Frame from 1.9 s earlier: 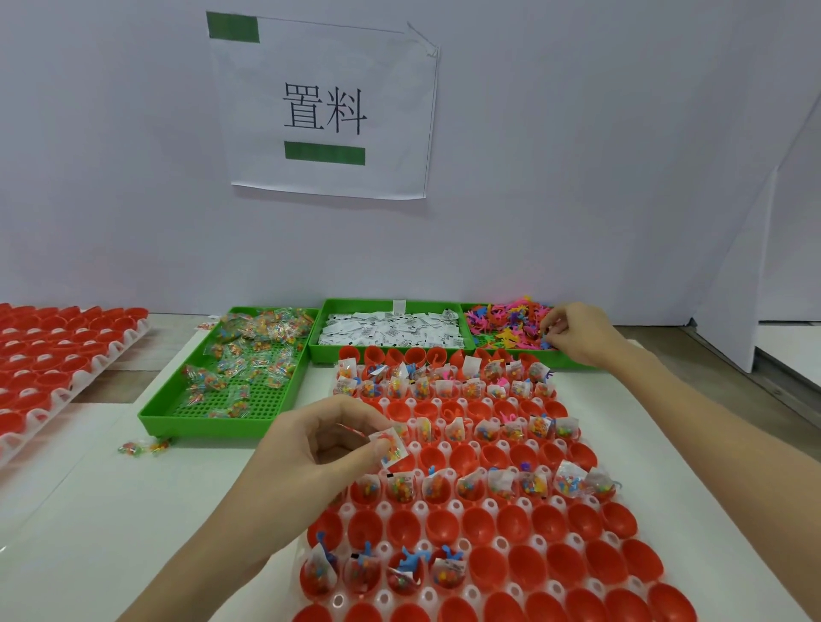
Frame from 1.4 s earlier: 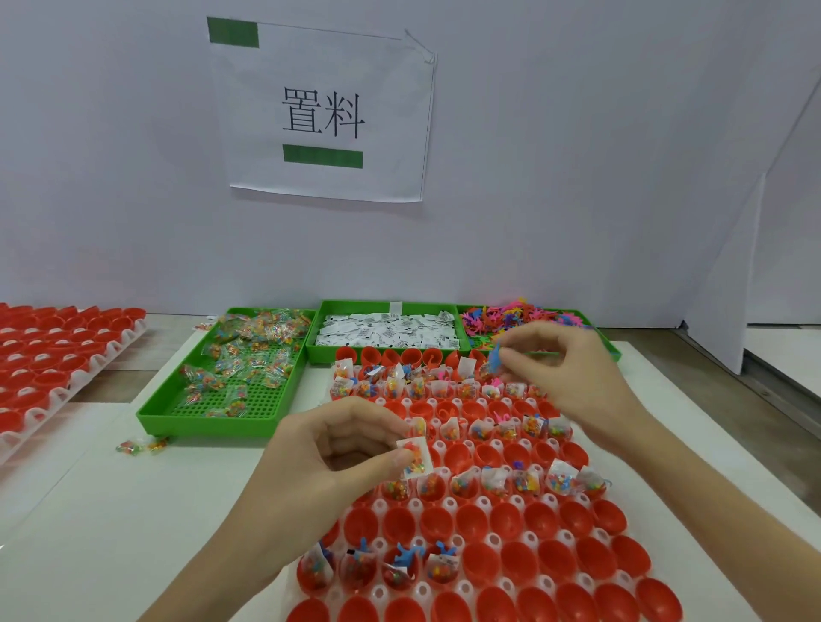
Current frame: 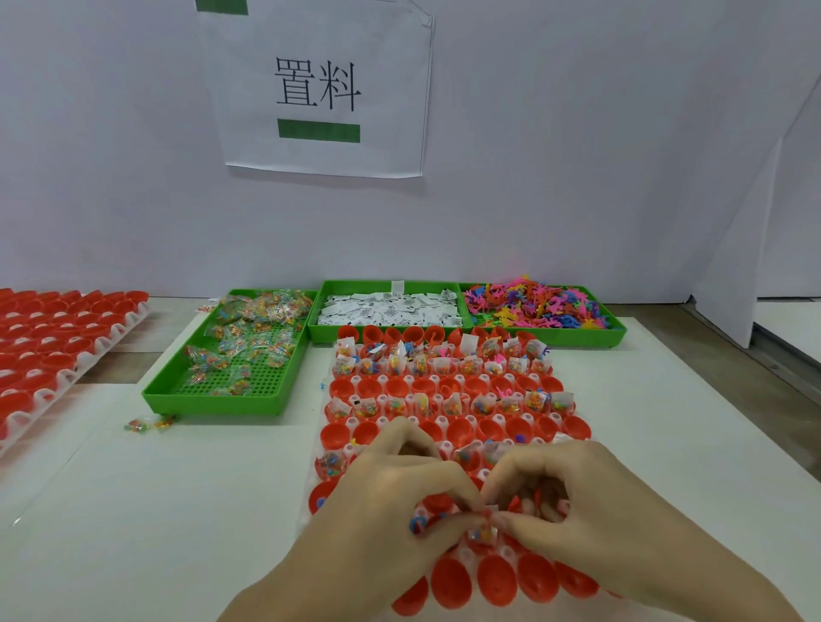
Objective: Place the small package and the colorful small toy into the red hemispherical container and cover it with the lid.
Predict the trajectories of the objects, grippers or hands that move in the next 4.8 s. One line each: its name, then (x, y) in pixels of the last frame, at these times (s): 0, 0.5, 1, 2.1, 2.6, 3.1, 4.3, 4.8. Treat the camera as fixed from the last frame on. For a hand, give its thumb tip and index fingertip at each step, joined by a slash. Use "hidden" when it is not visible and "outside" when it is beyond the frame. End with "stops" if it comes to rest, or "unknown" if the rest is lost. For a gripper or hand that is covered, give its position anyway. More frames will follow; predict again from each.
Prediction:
clear candy packet: hidden hidden hidden hidden hidden hidden (327, 372) (372, 399)
white paper slip: hidden hidden hidden hidden hidden hidden (433, 293) (428, 414)
right hand: (495, 518)/(484, 514) (488, 531)/(484, 528) (488, 508)/(479, 501) (533, 432)/(504, 440) (506, 426)/(484, 418) (447, 303)/(435, 308) (442, 293)/(441, 294) (440, 418)/(440, 427)

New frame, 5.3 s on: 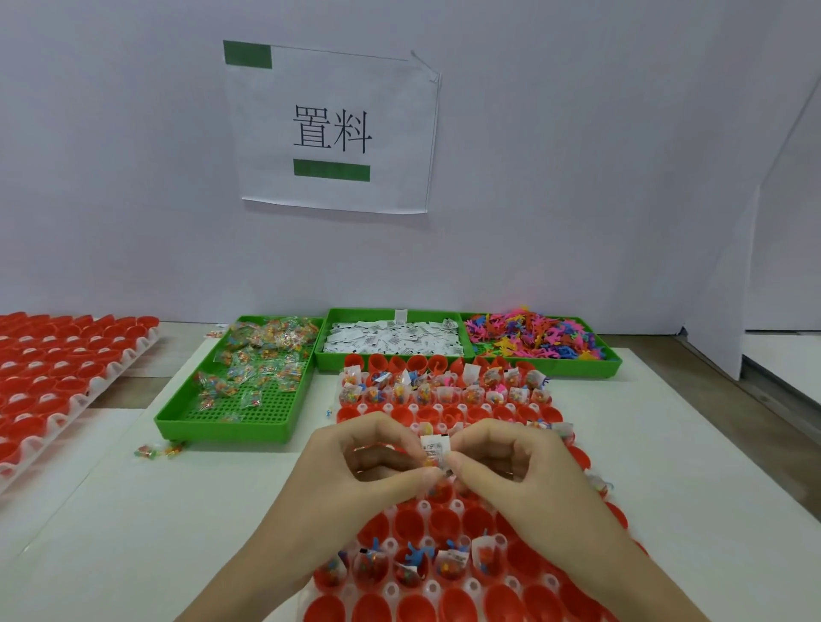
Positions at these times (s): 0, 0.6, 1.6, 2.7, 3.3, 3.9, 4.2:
clear candy packet: (432, 462) (425, 469) (400, 463) (430, 474) (471, 506) (529, 539) (529, 559)
white paper slip: (435, 448) (423, 465) (400, 461) (432, 470) (473, 509) (525, 540) (527, 552)
small pink toy: hidden hidden hidden (485, 446) (483, 485) (523, 516) (527, 547)
left hand: (439, 474)/(419, 456) (434, 476)/(424, 435) (409, 456)/(402, 444) (426, 468)/(432, 447) (474, 502)/(466, 482) (535, 545)/(528, 505) (528, 566)/(520, 545)
right hand: (444, 457)/(442, 460) (444, 461)/(431, 464) (533, 356)/(537, 352) (490, 426)/(486, 431) (493, 485)/(478, 465) (534, 525)/(528, 514) (529, 543)/(521, 541)

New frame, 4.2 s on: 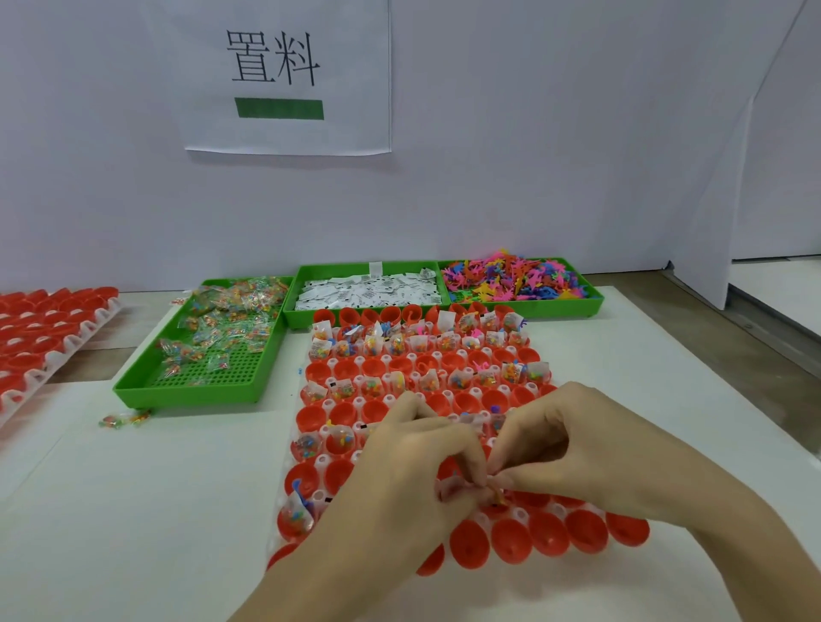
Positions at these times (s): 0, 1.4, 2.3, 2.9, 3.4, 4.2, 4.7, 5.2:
left hand: (496, 501)/(486, 482) (391, 399)/(390, 388) (234, 378)/(241, 364) (330, 375)/(347, 344) (307, 404)/(337, 368) (309, 397)/(327, 369) (315, 371)/(324, 364) (311, 370)/(318, 358)
right hand: (495, 480)/(487, 478) (520, 393)/(501, 419) (510, 363)/(496, 397) (412, 298)/(407, 313) (414, 301)/(415, 299) (409, 280)/(425, 286) (424, 278)/(425, 280) (429, 278)/(425, 270)

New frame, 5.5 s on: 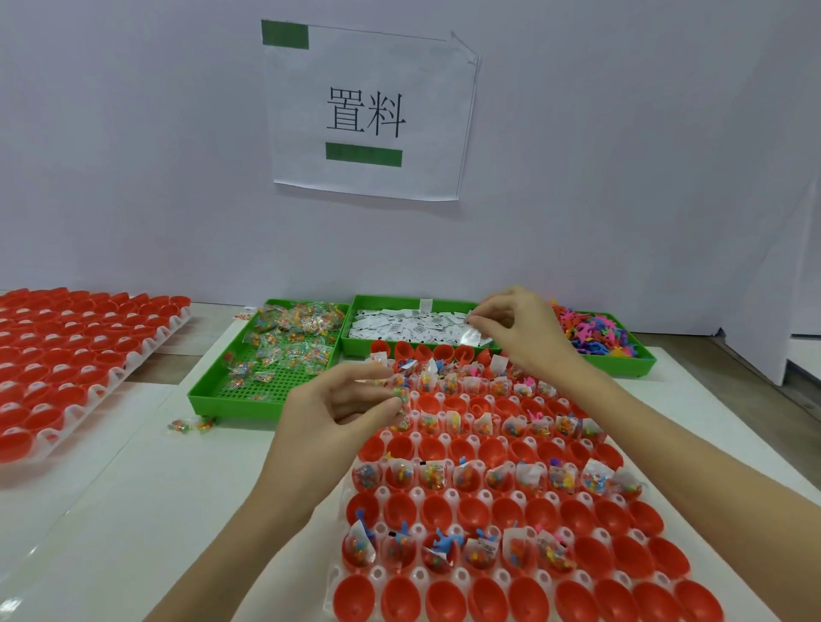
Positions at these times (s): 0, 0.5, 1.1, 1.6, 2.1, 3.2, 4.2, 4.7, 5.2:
clear candy packet: (396, 396) (454, 441) (425, 416) (412, 407) (415, 412) (512, 472) (585, 550) stops
white paper slip: (472, 335) (459, 448) (428, 422) (415, 412) (418, 416) (513, 470) hidden hidden hidden
small pink toy: hidden hidden hidden hidden (572, 338) (517, 461) hidden hidden hidden
left hand: (398, 405)/(397, 378) (455, 447)/(442, 434) (433, 423)/(430, 413) (420, 415)/(417, 404) (422, 418)/(417, 408) (518, 483)/(514, 469) (616, 560)/(593, 537) (623, 549)/(610, 533) (592, 523)/(592, 508)
right hand: (472, 319)/(470, 317) (465, 424)/(449, 420) (540, 366)/(524, 361) (581, 343)/(576, 344) (574, 331)/(577, 343) (536, 468)/(528, 468) (623, 561)/(604, 549) (611, 543)/(598, 547) (602, 545)/(596, 536)

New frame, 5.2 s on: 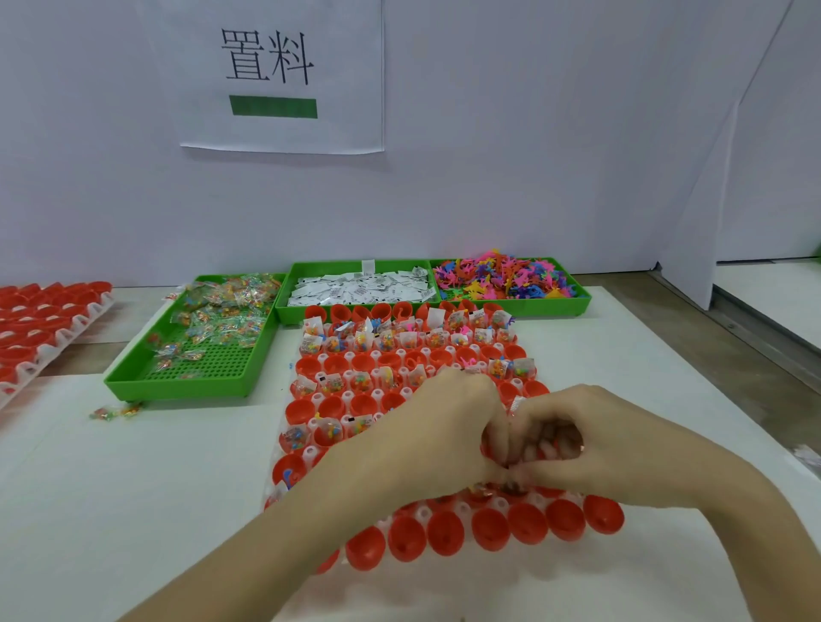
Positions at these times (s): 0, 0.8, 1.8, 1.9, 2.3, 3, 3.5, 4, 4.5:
clear candy packet: hidden hidden hidden hidden (208, 366) (272, 342) (366, 387) (359, 383) (357, 389)
white paper slip: hidden hidden hidden hidden hidden (424, 282) (372, 385) (355, 381) (355, 390)
left hand: (510, 454)/(511, 440) (237, 359)/(229, 387) (202, 368)/(212, 366) (207, 368)/(215, 368) (215, 369)/(221, 369) (274, 359)/(267, 347) (365, 400)/(358, 388) (364, 401)/(348, 373) (359, 396)/(356, 385)
right hand: (515, 473)/(509, 465) (486, 379)/(466, 389) (462, 291)/(452, 309) (459, 287)/(435, 297) (458, 286)/(432, 296) (428, 283)/(426, 276) (382, 392)/(372, 378) (376, 390)/(367, 382) (377, 390)/(365, 381)

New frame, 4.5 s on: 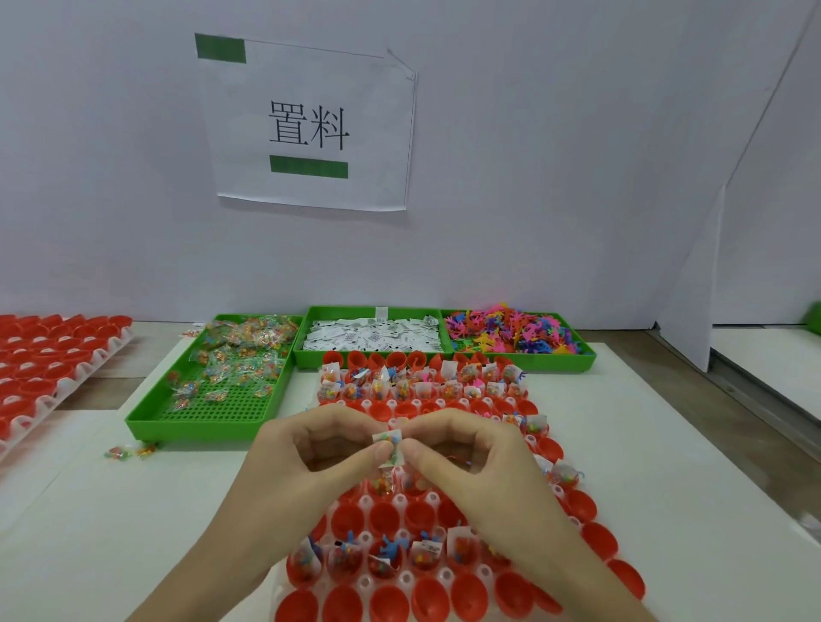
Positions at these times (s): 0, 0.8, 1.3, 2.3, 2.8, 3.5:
clear candy packet: (389, 444) (361, 431) (363, 433) (359, 429) (392, 452) (477, 489)
white paper slip: (387, 445) (363, 432) (365, 435) (362, 430) (390, 449) (481, 490)
small blue toy: hidden hidden hidden (508, 321) (407, 440) (479, 470)
left hand: (393, 452)/(388, 440) (364, 433)/(359, 425) (368, 436)/(363, 430) (365, 431)/(360, 425) (389, 453)/(384, 437) (483, 489)/(465, 453)
right hand: (407, 445)/(396, 435) (551, 343)/(549, 342) (555, 343)/(557, 343) (512, 323)/(514, 319) (419, 442)/(409, 417) (503, 480)/(489, 474)

